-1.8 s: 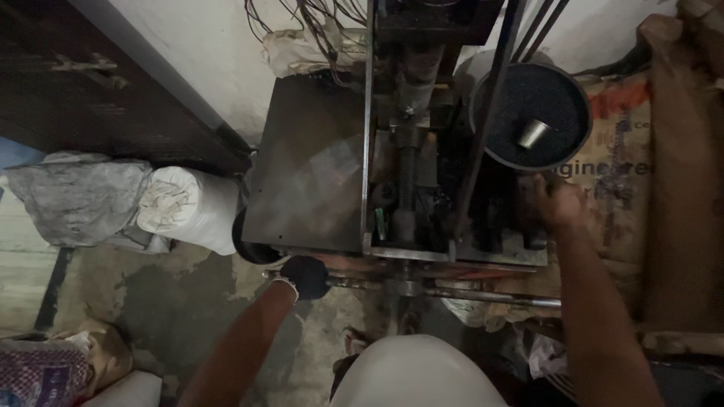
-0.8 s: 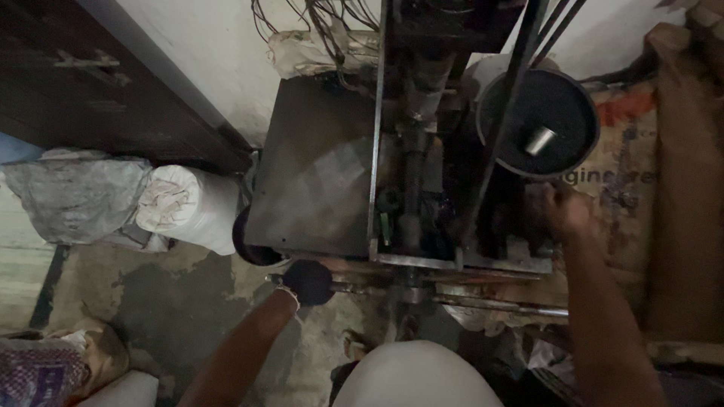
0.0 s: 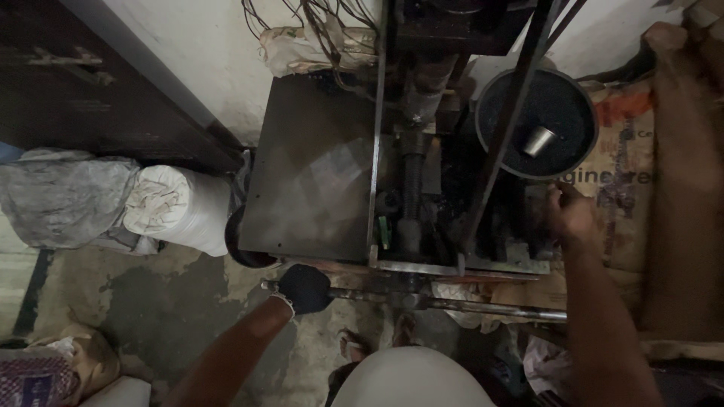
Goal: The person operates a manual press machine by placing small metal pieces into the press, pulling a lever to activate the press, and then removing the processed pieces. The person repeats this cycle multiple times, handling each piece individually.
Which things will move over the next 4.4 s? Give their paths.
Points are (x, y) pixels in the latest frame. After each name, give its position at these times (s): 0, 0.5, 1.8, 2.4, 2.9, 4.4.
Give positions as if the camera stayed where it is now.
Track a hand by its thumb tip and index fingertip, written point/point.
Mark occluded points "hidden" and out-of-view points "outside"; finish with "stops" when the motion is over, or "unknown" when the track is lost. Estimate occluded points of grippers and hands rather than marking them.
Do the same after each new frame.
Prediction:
left hand: (326, 297)/(313, 298) (330, 297)/(316, 296) (329, 294)/(320, 292) (329, 295)/(320, 289) (313, 286)/(301, 283) (311, 290)/(302, 283)
right hand: (555, 192)/(556, 188) (553, 187)/(556, 179) (571, 216)/(569, 213) (571, 253)/(567, 243) (575, 247)/(575, 238) (625, 163)/(634, 152)

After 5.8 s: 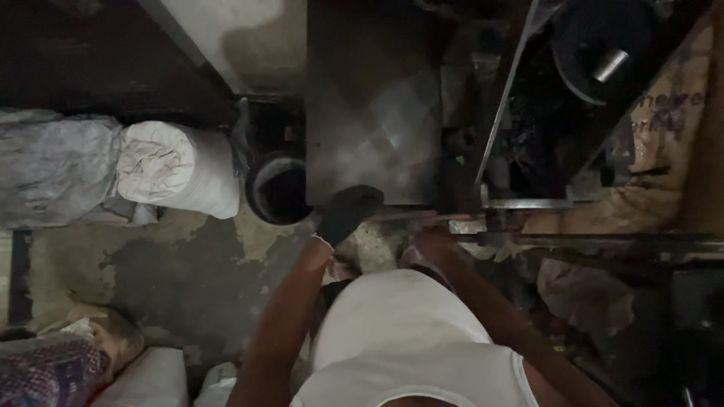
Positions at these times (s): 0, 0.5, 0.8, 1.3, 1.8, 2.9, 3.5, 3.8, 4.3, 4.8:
metal mold half with guide pins: hidden hidden hidden (488, 67) (419, 82) (394, 163) (414, 155) (409, 160) (379, 164) (356, 178)
metal mold half with round cavities: hidden hidden hidden hidden (418, 95) (398, 170) (419, 163) (416, 168) (400, 156) (400, 156)
thin metal pick tool: hidden hidden hidden (497, 62) (527, 64) (518, 150) (528, 150) (530, 151) (520, 150) hidden
left hand: (373, 202)/(377, 200) (377, 209)/(378, 204) (392, 194)/(396, 188) (467, 79)/(453, 72) (413, 98)/(394, 71) (404, 187)/(392, 149) (430, 176)/(427, 124) (416, 185)/(429, 137) (384, 192)/(374, 138) (362, 194)/(354, 146)
right hand: (394, 231)/(393, 211) (660, 217)/(671, 217) (718, 208)/outside (506, 59)/(499, 65) (543, 78)/(540, 68) (520, 169)/(523, 158) (524, 170)/(529, 161) (525, 168)/(530, 160) (528, 166)/(532, 162) (368, 174)/(374, 171)

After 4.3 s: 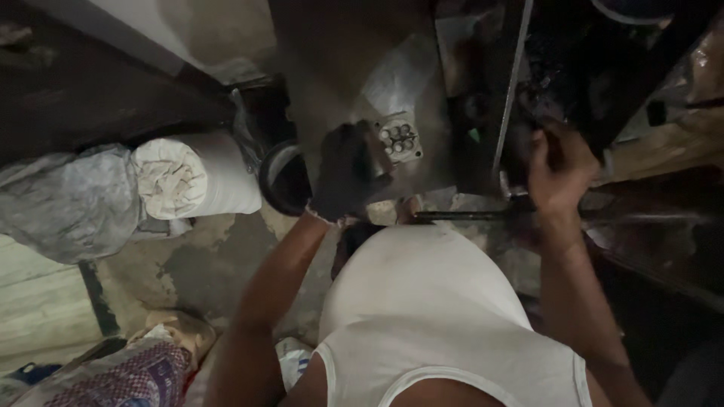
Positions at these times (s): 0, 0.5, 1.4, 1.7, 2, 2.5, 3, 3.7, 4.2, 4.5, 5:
metal mold half with guide pins: (374, 153) (349, 174) (346, 173) (342, 170) (339, 167) (350, 154) (377, 110) (422, 48) (450, 9) (473, 3) outside
metal mold half with round cavities: (398, 138) (398, 138) (398, 138) (390, 143) (385, 144) (368, 154) (388, 116) (426, 60) (451, 24) (472, 17) hidden
thin metal pick tool: (532, 118) hidden hidden hidden hidden hidden (528, 124) (545, 119) (547, 115) (551, 115) (562, 122)
small black molded piece: hidden (370, 165) (412, 91) hidden hidden hidden hidden hidden hidden hidden hidden
left hand: (385, 181)/(365, 126) (362, 186)/(345, 137) (367, 203)/(339, 151) (365, 199)/(337, 149) (363, 191)/(333, 143) (372, 188)/(359, 138) (397, 131)/(375, 109) (445, 29)/(429, 14) (445, 44)/(429, 29) (456, 29)/(442, 21) (450, 37)/(440, 21)
right hand: (542, 135)/(548, 129) (366, 163)/(372, 157) (426, 90)/(435, 88) (410, 154)/(400, 123) (412, 158)/(385, 119) (369, 181)/(370, 124) (535, 152)/(550, 137) (539, 137)/(549, 123) (544, 137)/(551, 125) (551, 138)/(556, 128) (571, 138)/(579, 127)

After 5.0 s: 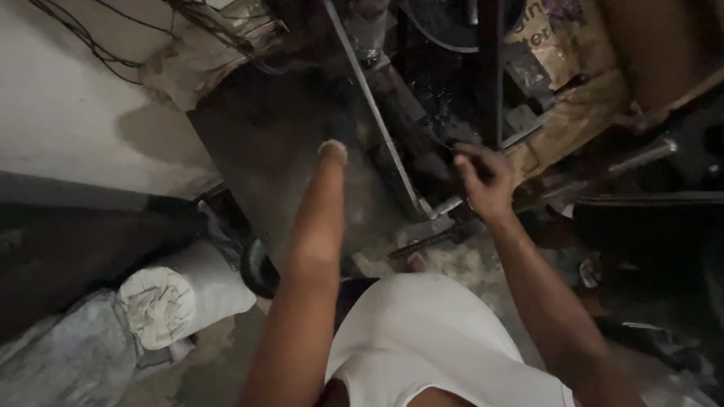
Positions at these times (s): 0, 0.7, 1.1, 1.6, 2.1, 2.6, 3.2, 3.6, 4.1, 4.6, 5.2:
steel clamp screw handle bar: (466, 228) (461, 231) (458, 223) (463, 236) (457, 223) (463, 221) (443, 217) (440, 220) (448, 218) (450, 219) (456, 222)
left hand: (351, 105)/(340, 95) (303, 243)/(299, 230) (332, 254)/(333, 239) (396, 278)/(390, 266) (380, 282)/(369, 273) (385, 280)/(373, 279) (395, 257)/(392, 261) (401, 256)/(394, 258) (413, 257)/(398, 261) stops
right hand: (457, 157)/(461, 146) (476, 218)/(484, 189) (534, 206)/(523, 207) unknown

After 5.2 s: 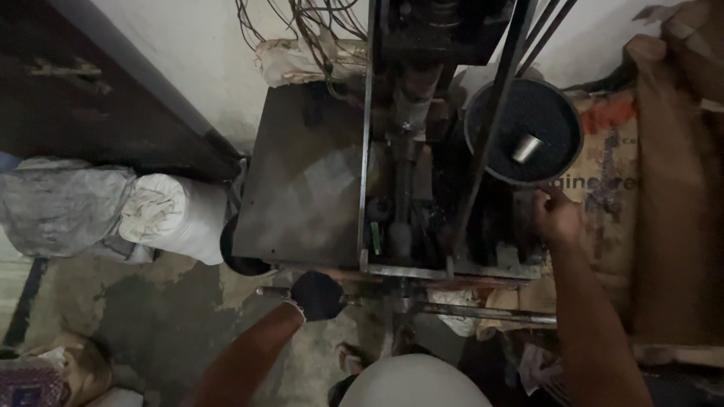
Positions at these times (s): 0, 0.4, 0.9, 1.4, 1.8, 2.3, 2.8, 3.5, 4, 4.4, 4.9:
steel clamp screw handle bar: (403, 304) (401, 304) (401, 305) (402, 296) (408, 309) (405, 288) (415, 294) (418, 302) (418, 312) (413, 306) (403, 296)
left hand: (339, 304)/(330, 300) (337, 302)/(329, 298) (338, 306)/(323, 303) (340, 302)/(328, 298) (341, 301)/(328, 300) (344, 294)/(332, 291) (341, 297)/(334, 292) (303, 288)/(293, 283) (302, 293)/(295, 288) (298, 296)/(289, 288) (294, 288)/(285, 286)
right hand: (539, 195)/(542, 187) (542, 194)/(543, 186) (543, 196)/(547, 186) (545, 189)/(549, 184) (561, 184)/(561, 178) (545, 237)/(559, 232) (559, 248)/(558, 234) (547, 206)/(549, 199) (428, 139)/(430, 132) (541, 114)/(538, 109) (582, 238)/(575, 230)

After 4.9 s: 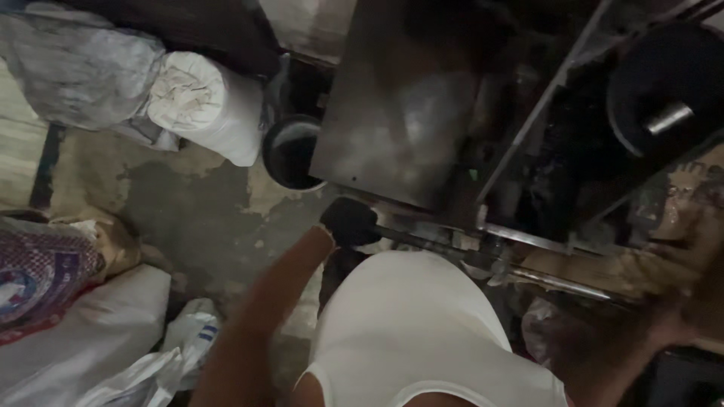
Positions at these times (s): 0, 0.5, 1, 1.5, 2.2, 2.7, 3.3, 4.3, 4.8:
steel clamp screw handle bar: (489, 263) (500, 279) (500, 279) (504, 270) (500, 266) (499, 276) stops
metal mold half with guide pins: hidden hidden hidden hidden hidden hidden (457, 94) (444, 139) (425, 162)
metal mold half with round cavities: hidden hidden hidden hidden hidden hidden (451, 113) (441, 158) (428, 175)
thin metal pick tool: hidden hidden hidden hidden hidden (566, 90) (565, 158) (554, 190) (552, 192)
left hand: (376, 236)/(364, 230) (379, 241)/(371, 237) (396, 208)/(400, 193) (378, 189)/(383, 181) (412, 169)/(416, 163) (519, 88)/(508, 89) (446, 117)/(442, 87) (451, 155)/(450, 125) (427, 183)/(451, 132)

